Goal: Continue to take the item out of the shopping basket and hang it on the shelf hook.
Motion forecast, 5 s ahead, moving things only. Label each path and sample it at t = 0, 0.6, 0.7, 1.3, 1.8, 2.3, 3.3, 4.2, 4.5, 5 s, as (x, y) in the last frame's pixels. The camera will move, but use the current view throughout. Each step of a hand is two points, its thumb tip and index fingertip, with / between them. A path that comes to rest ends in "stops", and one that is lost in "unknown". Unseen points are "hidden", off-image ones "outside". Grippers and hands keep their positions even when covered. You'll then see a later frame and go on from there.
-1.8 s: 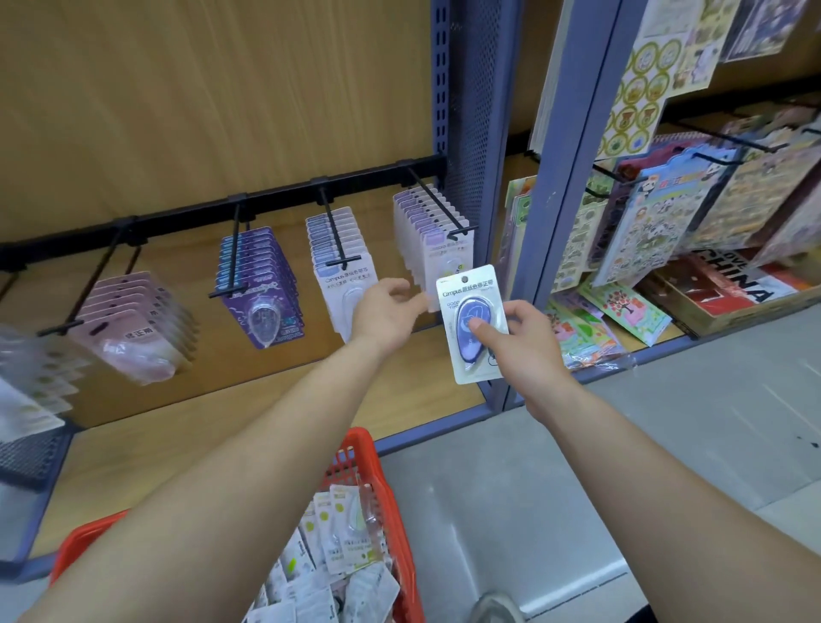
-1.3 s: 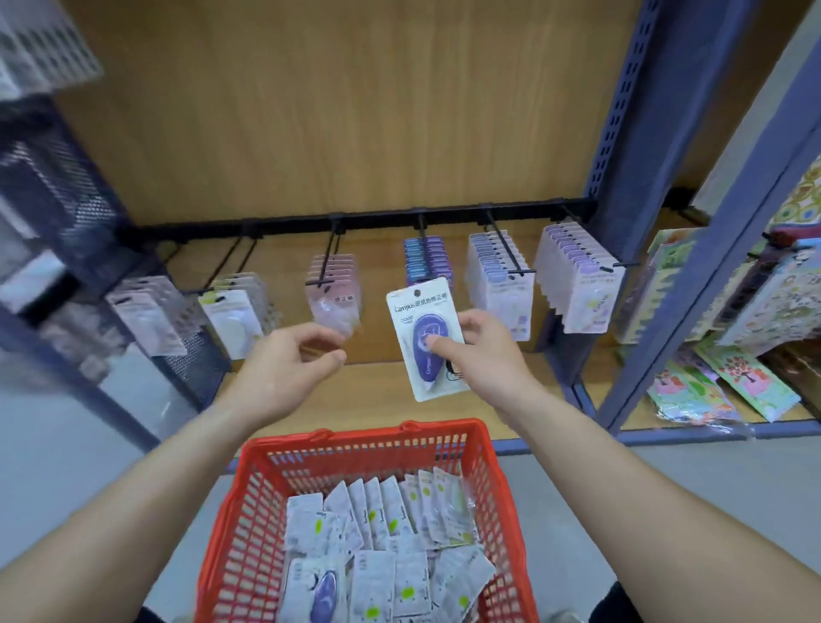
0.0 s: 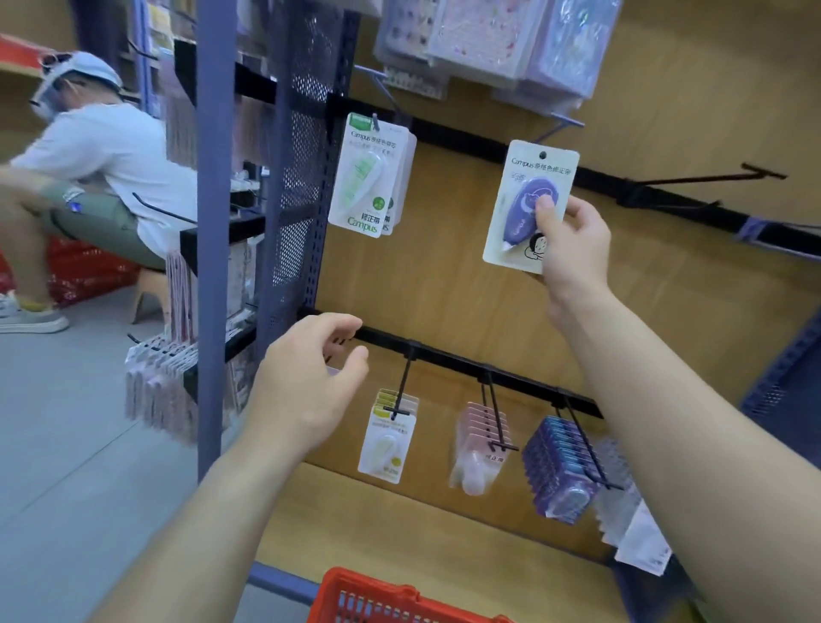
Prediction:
purple correction tape pack: (530, 207) (529, 206) (525, 211) (509, 203) hidden hidden hidden hidden hidden hidden
left hand: (356, 346)/(361, 319) (367, 348)/(375, 324) (368, 346)/(376, 322) (411, 429)/(411, 407) outside outside outside outside outside outside
right hand: (539, 197)/(539, 199) (539, 197)/(536, 202) (534, 197)/(531, 202) (481, 383)/(495, 379) outside outside outside outside outside outside

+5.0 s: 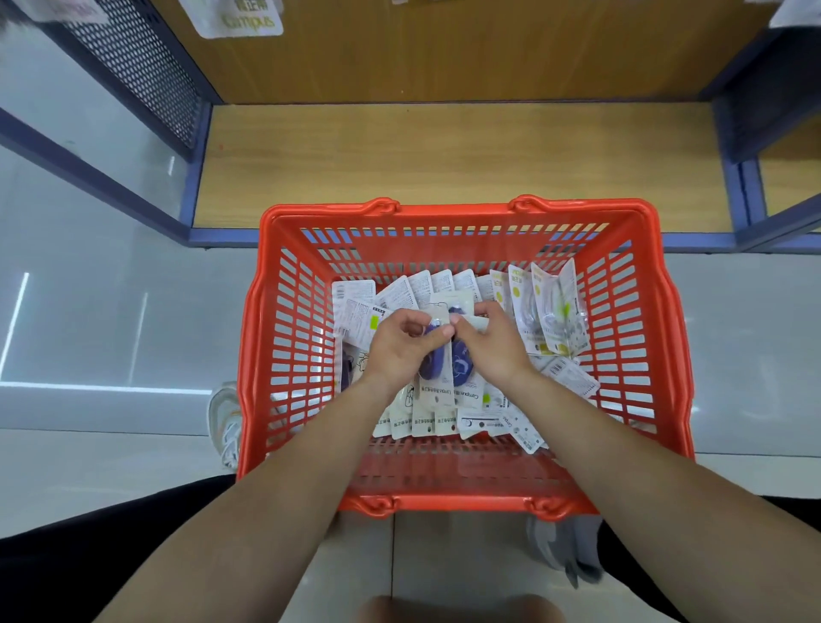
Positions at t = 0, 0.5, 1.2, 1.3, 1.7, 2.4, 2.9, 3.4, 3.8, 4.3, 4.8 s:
purple correction tape pack: (435, 353) (445, 347) (465, 352) (475, 338) (475, 317) (464, 314) (492, 306) (487, 169) (513, 35) hidden hidden
purple correction tape pack: hidden hidden (460, 287) (473, 273) (487, 260) (380, 285) (329, 205) (346, 133) (339, 53) outside hidden
left hand: (450, 326)/(432, 324) (451, 342)/(424, 309) (468, 350)/(441, 311) (474, 352)/(450, 322) (485, 350)/(459, 329) (420, 345)/(403, 286) (405, 249)/(352, 173) (406, 153)/(304, 30) (381, 37)/outside unknown
right hand: (453, 313)/(467, 314) (463, 342)/(471, 308) (453, 337)/(464, 285) (466, 319)/(484, 274) (477, 300)/(493, 273) (485, 348)/(510, 219) (480, 431)/(517, 223) (445, 246)/(462, 144) (448, 109)/(482, 55) unknown

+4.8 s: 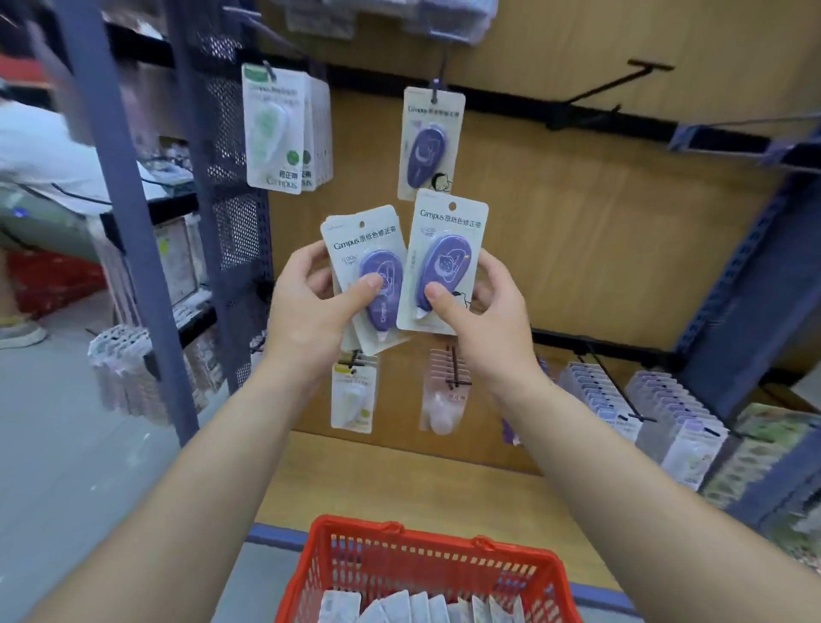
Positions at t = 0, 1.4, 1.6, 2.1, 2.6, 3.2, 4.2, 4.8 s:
purple correction tape pack: (443, 262) (409, 134) (409, 134) hidden hidden hidden hidden hidden
purple correction tape pack: (369, 275) (344, 270) (373, 244) (438, 145) (434, 155) (434, 155) (434, 155) hidden
purple correction tape pack: hidden (295, 274) (313, 264) (326, 262) (348, 275) (416, 141) (426, 140) (435, 143)
left hand: (379, 282)/(343, 246) (331, 259)/(303, 240) (322, 268)/(305, 242) (324, 266)/(304, 239) (346, 276)/(328, 254) (409, 136)/(396, 114) (418, 125)/(419, 117) (438, 472)/(427, 433)
right hand: (432, 287)/(455, 250) (341, 285)/(358, 276) (373, 266)/(388, 260) (430, 156)/(451, 158) (431, 196)/(463, 188) (501, 268)/(505, 265) (488, 289)/(493, 280) (490, 469)/(492, 443)

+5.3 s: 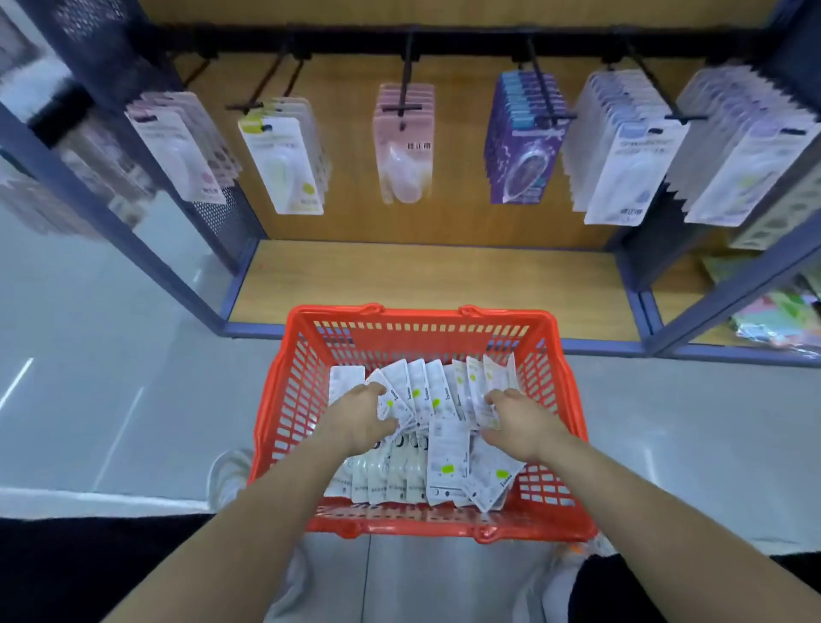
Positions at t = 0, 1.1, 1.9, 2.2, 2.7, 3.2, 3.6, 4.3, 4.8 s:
pink correction tape pack: hidden (363, 406) (376, 395) (381, 398) (377, 395) (386, 377) (401, 344) (421, 291) (413, 257)
left hand: (396, 419)/(379, 386) (368, 418)/(366, 405) (380, 401)/(366, 385) (385, 400)/(380, 392) (385, 401)/(377, 387) (392, 386)/(384, 369) (415, 352)/(405, 336) (429, 318)/(421, 288) (419, 270)/(385, 263)
right hand: (481, 429)/(489, 398) (432, 398)/(444, 376) (389, 388)/(416, 365) (386, 395)/(416, 368) (384, 394)/(411, 367) (397, 382)/(410, 365) (410, 334)/(415, 316) (445, 297)/(441, 238) (436, 267)/(429, 212)

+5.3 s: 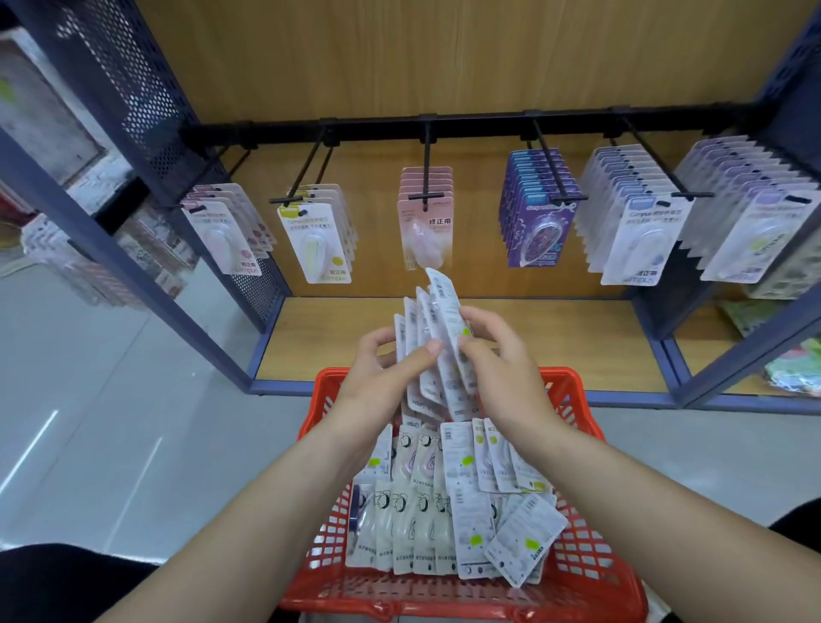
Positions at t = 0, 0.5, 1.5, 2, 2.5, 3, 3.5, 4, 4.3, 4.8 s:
pink correction tape pack: hidden (409, 353) (393, 362) (373, 407) (409, 390) (444, 369) (452, 366) (476, 299) (494, 283) (502, 64)
pink correction tape pack: hidden (423, 351) (427, 345) (408, 405) (432, 367) (457, 327) (415, 330) (426, 284) (436, 257) (363, 57)
pink correction tape pack: (450, 329) (477, 336) (477, 339) (448, 444) (480, 482) stops
pink correction tape pack: hidden hidden (459, 393) (472, 479) (454, 523) (454, 523) (454, 523) (454, 523) (454, 523) hidden
left hand: (449, 342)/(412, 330) (410, 358)/(391, 319) (413, 356)/(399, 327) (403, 400)/(385, 380) (432, 362)/(397, 343) (436, 380)/(394, 329) (452, 393)/(423, 373) (489, 329)/(431, 299) (472, 268)/(433, 268) (400, 98)/(359, 86)
right hand: (459, 335)/(448, 310) (446, 358)/(455, 333) (455, 359)/(448, 348) (459, 434)/(461, 397) (416, 417)/(425, 374) (464, 367)/(482, 329) (484, 320)/(463, 324) (484, 320)/(494, 292) (507, 306)/(493, 291) (527, 110)/(521, 106)

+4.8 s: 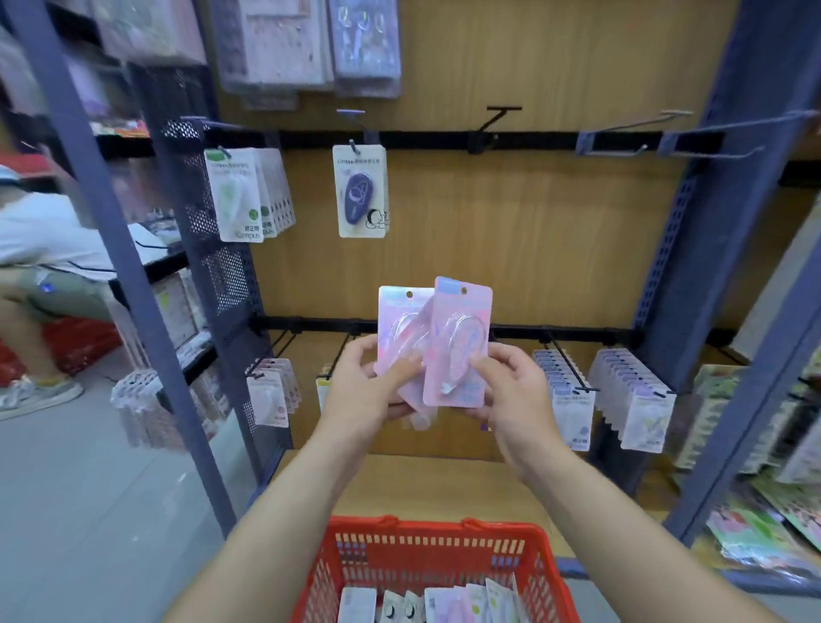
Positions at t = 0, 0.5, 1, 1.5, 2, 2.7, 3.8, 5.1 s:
pink correction tape pack: (458, 342) (491, 189) (493, 180) (478, 178) (478, 178) hidden hidden hidden
pink correction tape pack: (404, 340) (404, 249) (412, 248) (409, 249) (434, 246) (488, 187) (512, 195) hidden
pink correction tape pack: hidden (364, 235) (375, 232) (369, 230) (383, 251) (395, 253) (482, 184) hidden
left hand: (417, 354)/(398, 342) (383, 259)/(366, 252) (396, 255)/(376, 249) (391, 257)/(371, 247) (391, 262)/(372, 253) (394, 263)/(377, 252) (477, 191)/(469, 176) outside/(408, 602)
right hand: (470, 357)/(468, 353) (506, 198)/(514, 192) (507, 190)/(518, 180) (485, 208)/(519, 204) (438, 253)/(444, 247) (502, 183)/(499, 178) (548, 269)/(545, 268) outside/(500, 600)

